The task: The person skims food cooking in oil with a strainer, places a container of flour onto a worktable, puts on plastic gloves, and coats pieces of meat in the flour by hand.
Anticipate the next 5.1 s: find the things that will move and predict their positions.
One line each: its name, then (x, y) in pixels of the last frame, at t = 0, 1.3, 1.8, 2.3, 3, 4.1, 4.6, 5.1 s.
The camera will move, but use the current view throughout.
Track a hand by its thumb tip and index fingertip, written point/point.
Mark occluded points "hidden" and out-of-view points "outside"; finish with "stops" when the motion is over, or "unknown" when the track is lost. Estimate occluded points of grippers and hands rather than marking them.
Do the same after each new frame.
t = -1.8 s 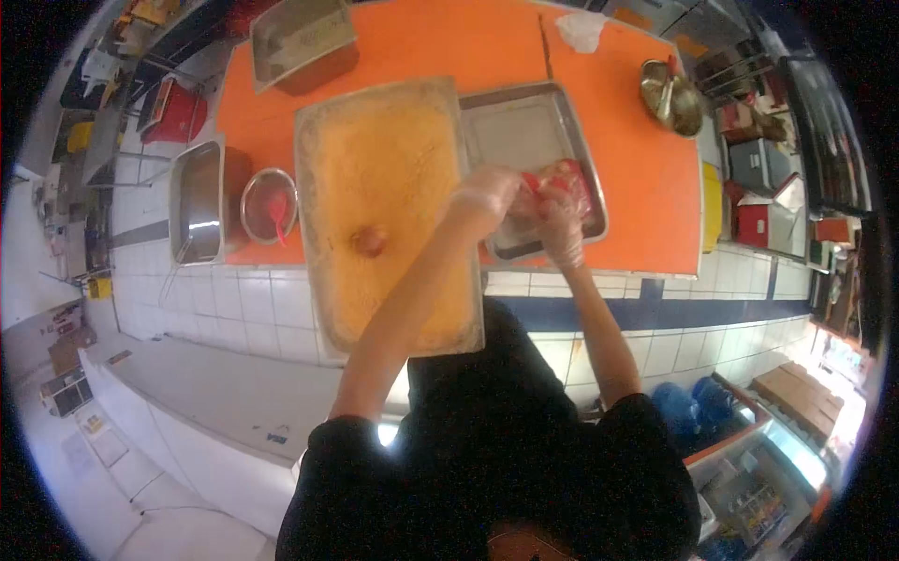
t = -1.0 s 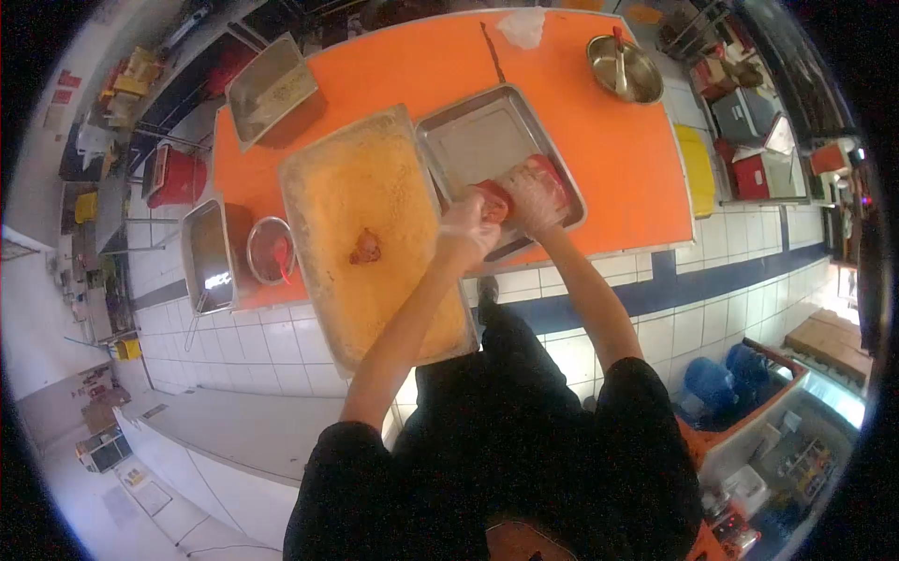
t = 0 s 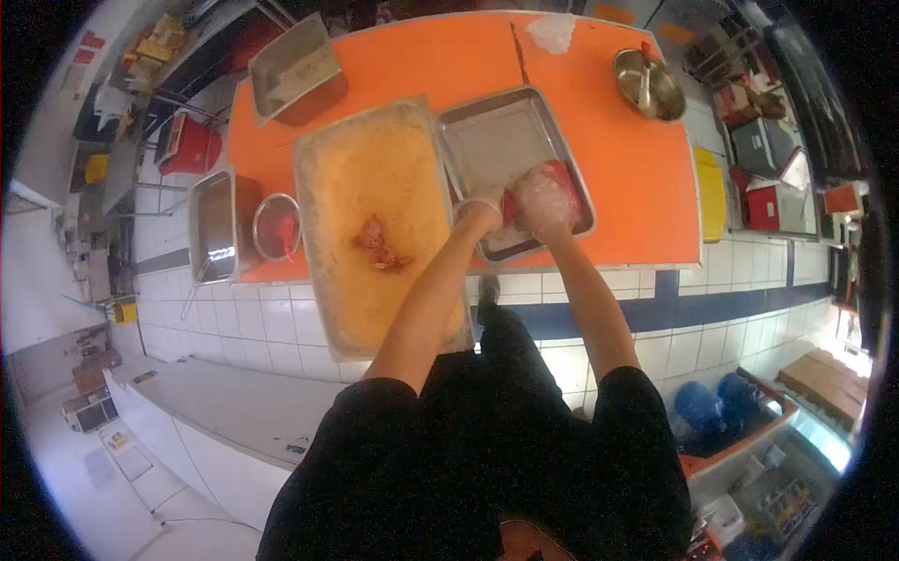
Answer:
red and clear plastic bag: (534, 196) (524, 187) (522, 186) (507, 195) (519, 207) (518, 189) stops
handful of raw chicken: hidden hidden hidden hidden hidden (458, 214) (482, 470) (294, 500)
left hand: (498, 216)/(497, 196) (502, 204)/(497, 196) (507, 206)/(510, 196) (502, 209)/(504, 200) (520, 226)/(516, 215) (462, 213)/(450, 159) (423, 426)/(446, 351) (291, 426)/(262, 400)
right hand: (523, 206)/(527, 189) (536, 185)/(543, 173) (540, 195)/(539, 174) (532, 190)/(533, 185) (534, 187)/(535, 186) (496, 244)/(481, 194) outside/(615, 513) (322, 551)/(328, 526)

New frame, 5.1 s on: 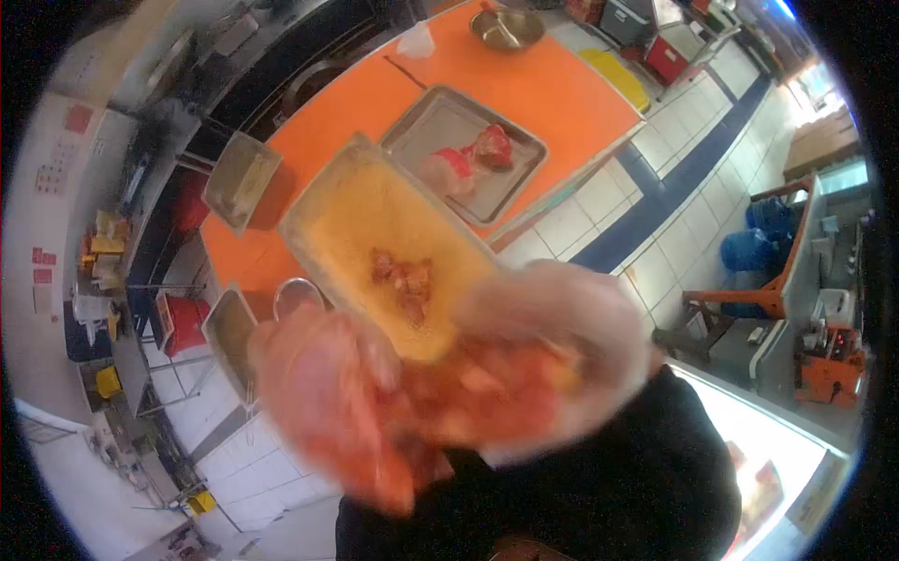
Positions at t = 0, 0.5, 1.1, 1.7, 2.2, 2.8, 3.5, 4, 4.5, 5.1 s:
red and clear plastic bag: (468, 158) (468, 158) (469, 158) (476, 166) (480, 167) (480, 178) (483, 176) (479, 162) (476, 146) (461, 140)
pile of chicken pieces: (403, 280) (403, 280) (403, 280) (403, 280) (403, 280) (403, 280) (403, 280) (403, 280) (392, 241) (405, 278)
left hand: (389, 351)/(345, 314) (393, 247)/(389, 235) (492, 157)/(481, 150) (495, 136)/(495, 142) (503, 138)/(497, 135) (502, 155)/(495, 149) (498, 152)/(492, 146) (468, 134)/(463, 127) (387, 190)/(353, 187) (419, 329)/(405, 326)
right hand: (501, 438)/(477, 320) (476, 294)/(471, 260) (506, 144)/(499, 122) (511, 139)/(512, 142) (501, 130)/(496, 132) (499, 139)/(489, 138) (506, 151)/(503, 151) (500, 146)/(496, 147) (505, 140)/(502, 135) (385, 232)/(374, 217)

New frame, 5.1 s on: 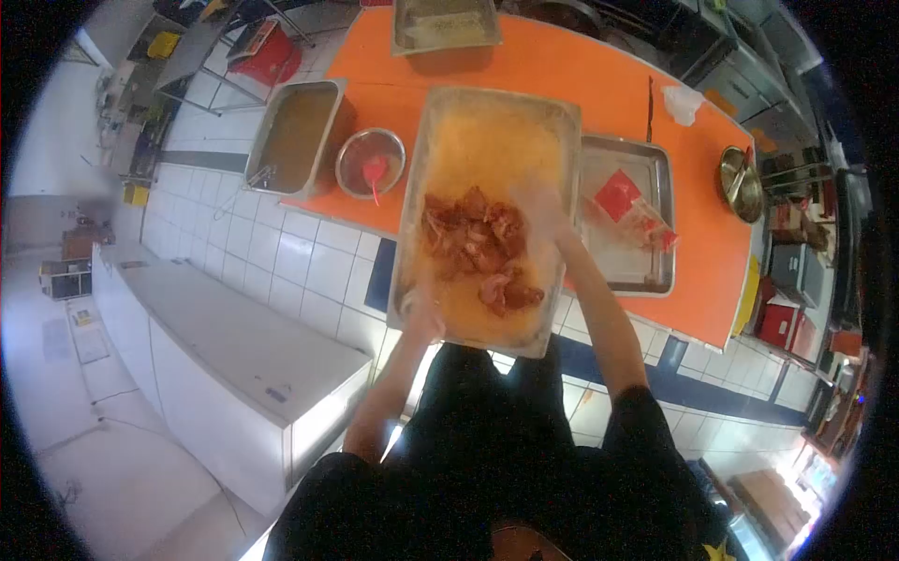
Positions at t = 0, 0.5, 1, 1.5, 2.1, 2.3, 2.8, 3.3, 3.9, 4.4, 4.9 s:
pile of chicken pieces: (478, 244) (467, 254) (474, 278) (471, 288) (466, 255) (474, 238) (473, 229) (473, 224) (480, 216) (483, 222) (477, 228)
left hand: (442, 291)/(434, 273) (417, 230)/(435, 221) (429, 240)/(461, 241) (465, 268)/(465, 250) (474, 197)/(477, 205) (451, 207)/(459, 219) (443, 225)/(464, 238) (473, 182)/(460, 168) (468, 240)/(457, 234) (462, 253)/(454, 249) (451, 230)/(459, 222)
right hand: (511, 204)/(516, 181) (444, 201)/(443, 201) (482, 217)/(498, 209) (488, 264)/(501, 257) (479, 221)/(477, 215) (508, 245)/(513, 245) (464, 239)/(463, 247) (475, 181)/(493, 184) (479, 231)/(498, 227) (498, 245)/(509, 242) (486, 287)/(484, 265)

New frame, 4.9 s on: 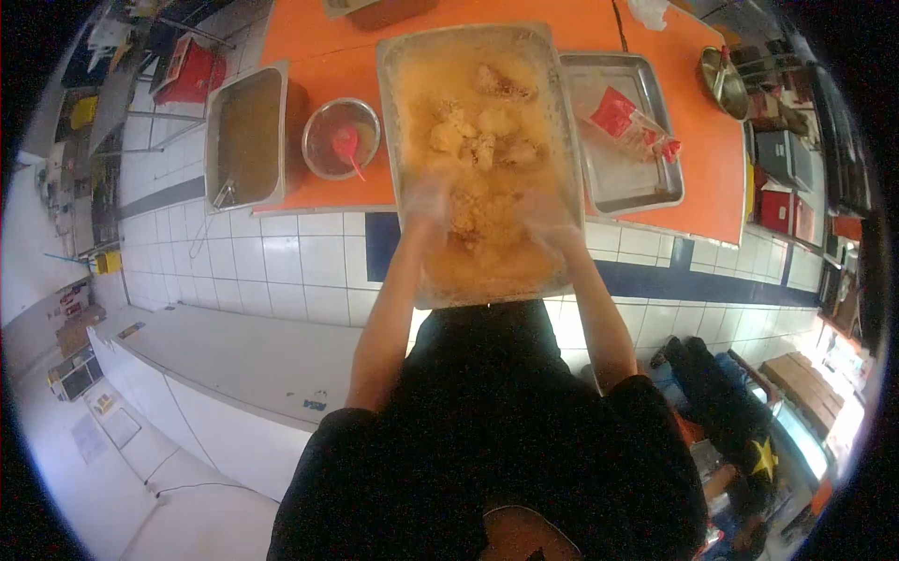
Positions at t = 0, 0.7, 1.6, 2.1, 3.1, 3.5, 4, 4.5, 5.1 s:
pile of chicken pieces: (480, 175) (484, 174) (472, 133) (470, 121) (472, 170) (472, 182) (481, 167) (479, 167) (484, 193)
left hand: (456, 185)/(460, 174) (452, 226)/(459, 203) (477, 113)/(456, 104) (446, 84)/(433, 96) (436, 151)/(446, 162) (464, 210)/(466, 202) (480, 151)/(453, 158) (440, 147)/(446, 148) (462, 175)/(468, 176)
right hand: (509, 236)/(499, 213) (519, 227)/(517, 209) (469, 152)/(473, 137) (479, 104)/(501, 83) (496, 162)/(487, 160) (472, 212)/(476, 204) (493, 127)/(509, 95) (489, 141)/(508, 125) (522, 197)/(509, 206)

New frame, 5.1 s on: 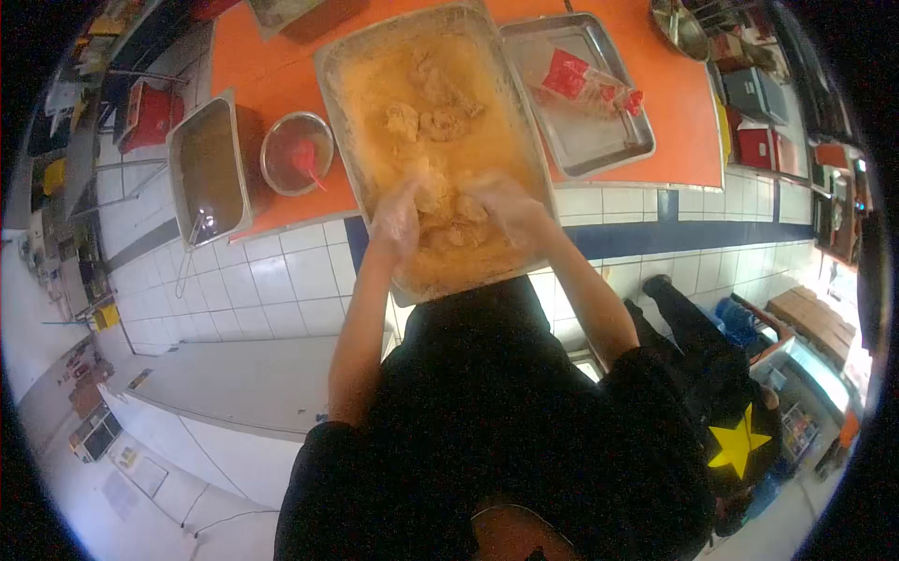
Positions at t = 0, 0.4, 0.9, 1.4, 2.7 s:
pile of chicken pieces: (441, 180) (444, 177) (431, 148) (441, 140) (443, 186)
left hand: (414, 167)/(424, 166) (449, 200)/(438, 195) (431, 142)/(411, 142) (401, 120)/(401, 111) (398, 163)/(400, 138)
right hand: (479, 177)/(468, 188) (463, 209)/(463, 199) (436, 181)/(438, 174) (449, 115)/(461, 92) (430, 118)/(447, 112)

